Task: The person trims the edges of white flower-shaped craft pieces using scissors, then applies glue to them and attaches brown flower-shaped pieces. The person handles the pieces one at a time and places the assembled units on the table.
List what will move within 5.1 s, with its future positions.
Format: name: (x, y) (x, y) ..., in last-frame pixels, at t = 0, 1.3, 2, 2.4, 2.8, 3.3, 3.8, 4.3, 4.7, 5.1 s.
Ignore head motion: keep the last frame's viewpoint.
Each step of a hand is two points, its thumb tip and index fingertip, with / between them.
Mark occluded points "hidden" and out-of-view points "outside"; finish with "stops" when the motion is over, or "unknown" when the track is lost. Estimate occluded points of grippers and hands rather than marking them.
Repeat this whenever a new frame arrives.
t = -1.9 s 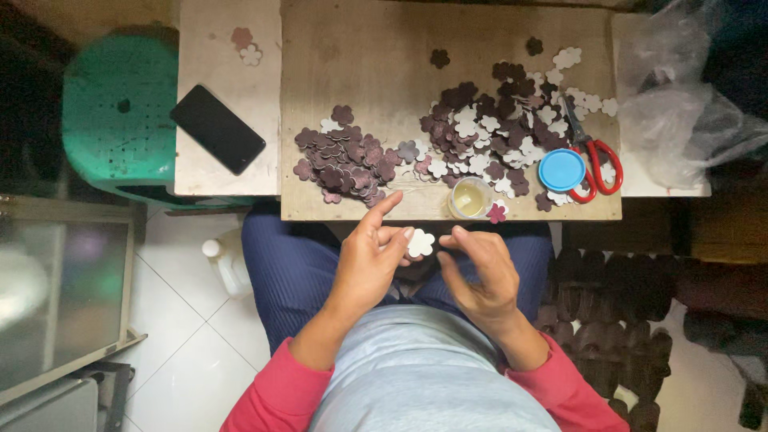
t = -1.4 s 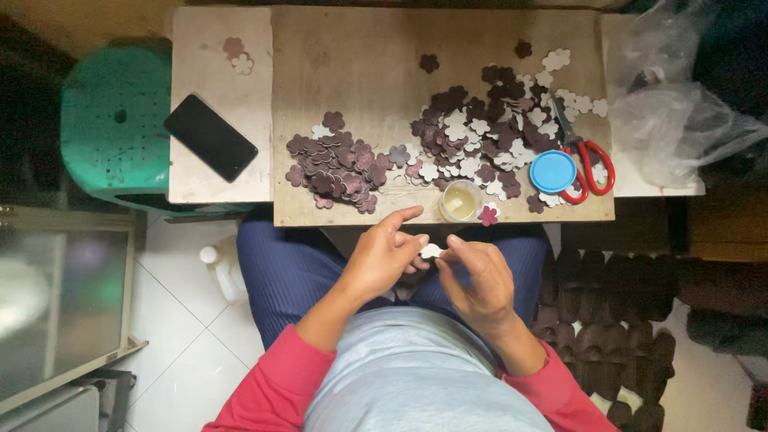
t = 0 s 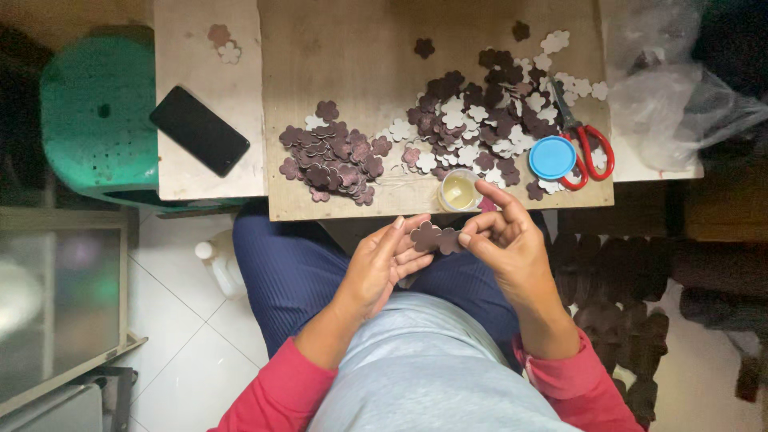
brown and white flower cutout: (449, 241) (426, 240) (427, 233) (427, 234) (427, 235) (427, 243) (426, 245) (431, 241) (426, 237) hidden
left hand: (400, 222)/(427, 218) (422, 239)/(429, 227) (421, 242)/(419, 221) (425, 248)/(417, 224) (423, 248)/(416, 224) (420, 240)/(415, 218) (421, 242)/(414, 221) (429, 241)/(422, 222) (425, 234)/(419, 215) (357, 153)/(350, 139)
right hand: (465, 240)/(479, 186) (440, 243)/(460, 192) (439, 242)/(454, 198) (440, 245)/(454, 199) (438, 248)/(453, 199) (439, 251)/(450, 205) (430, 254)/(443, 206) (430, 256)/(445, 199) (426, 257)/(451, 193) (440, 250)/(470, 195)

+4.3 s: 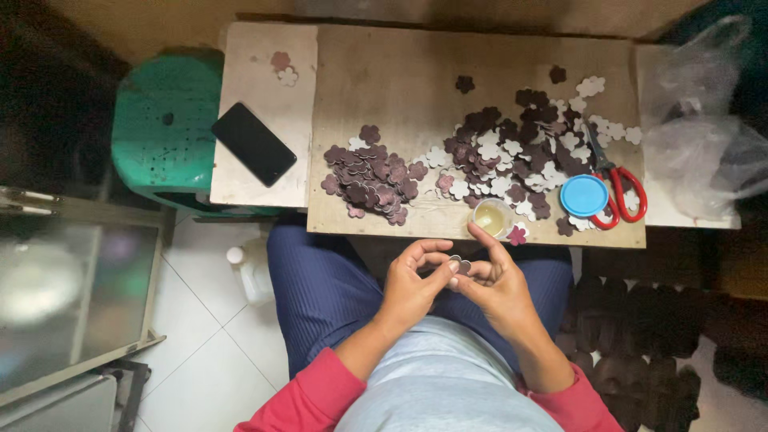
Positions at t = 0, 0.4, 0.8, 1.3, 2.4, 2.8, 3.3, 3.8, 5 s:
brown and white flower cutout: (458, 265) (452, 261) hidden hidden hidden hidden (343, 130) stops
brown and white flower cutout: hidden hidden hidden hidden hidden hidden hidden (422, 170) (430, 189)
left hand: (454, 265)/(449, 246) (451, 258)/(446, 240) (392, 175)/(385, 161) (355, 138)/(352, 121) (368, 128)/(353, 122) (365, 135)/(344, 142) (428, 159)/(427, 158) (419, 178)/(417, 171) (421, 199)/(421, 184)
right hand: (454, 281)/(473, 226) (450, 282)/(479, 221) (464, 276)/(498, 224) (473, 284)/(507, 235) (471, 283)/(505, 235) (469, 281)/(504, 233) (497, 254)/(539, 207) (509, 175)/(569, 129) (506, 224)/(521, 197)

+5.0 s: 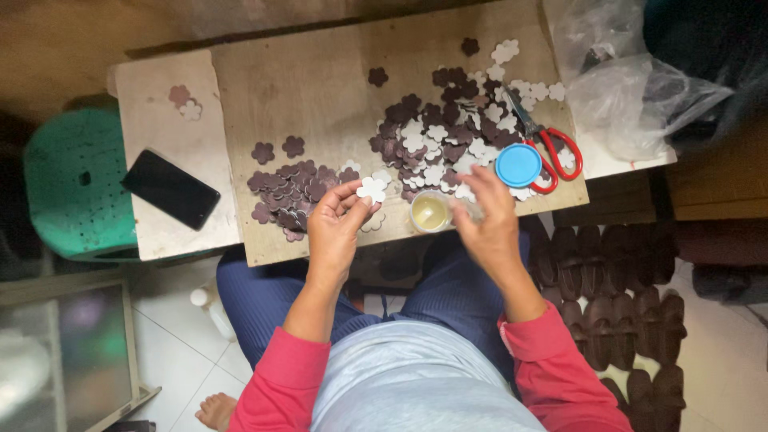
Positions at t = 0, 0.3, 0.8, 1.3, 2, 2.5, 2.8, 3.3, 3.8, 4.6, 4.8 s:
brown and white flower cutout: (372, 188) (377, 220) (384, 238) (389, 233) (387, 235) (390, 236) (392, 241) (388, 227) (378, 218) stops
left hand: (366, 201)/(364, 185) (372, 225)/(370, 214) (379, 244)/(378, 227) (382, 241)/(379, 220) (382, 238)/(378, 214) (374, 236)/(382, 216) (386, 243)/(380, 215) (385, 231)/(376, 203) (351, 217)/(339, 189) (396, 242)/(393, 222) (422, 244)/(415, 213)
right hand: (457, 207)/(464, 177) (417, 240)/(430, 211) (419, 236)/(440, 217) (423, 244)/(442, 226) (423, 247)/(445, 237) (449, 244)/(444, 229) (482, 177)/(497, 153) (475, 161)/(489, 119) (471, 164)/(498, 117) (502, 173)/(552, 134) (468, 223)/(493, 167)

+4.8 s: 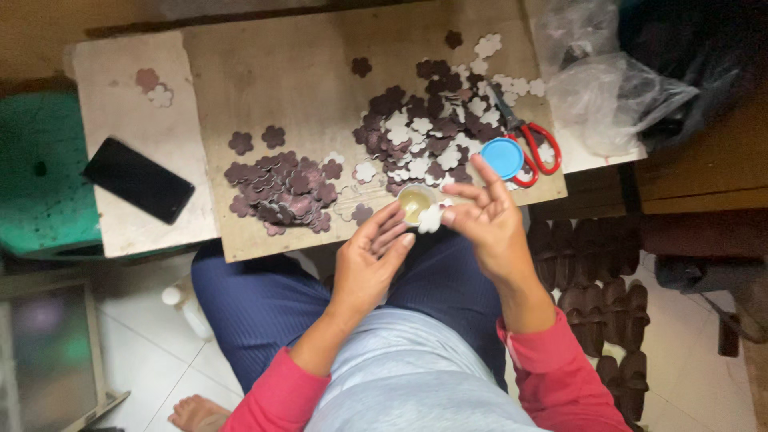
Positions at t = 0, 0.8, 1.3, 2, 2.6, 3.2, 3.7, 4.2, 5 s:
brown and white flower cutout: (361, 214) (361, 214) (361, 214) (361, 214) (365, 210) (390, 254) (391, 269) (392, 273) (392, 260)
brown and white flower cutout: (430, 218) (391, 235) (390, 239) (398, 252) (427, 238) (408, 265) (404, 272) (402, 273) (397, 259)
left hand: (405, 237)/(398, 207) (378, 234)/(379, 206) (378, 236)/(378, 208) (388, 244)/(395, 222) (371, 217)/(359, 198) (382, 250)/(393, 233) (373, 252)/(400, 249) (378, 255)/(405, 252) (395, 263)/(397, 235)
right hand: (451, 217)/(475, 161) (411, 259)/(392, 238) (408, 256)/(395, 235) (414, 255)/(428, 220) (440, 244)/(468, 195) (423, 265)/(431, 212) (421, 267)/(420, 212) (417, 268)/(419, 213) (410, 271)/(422, 212)

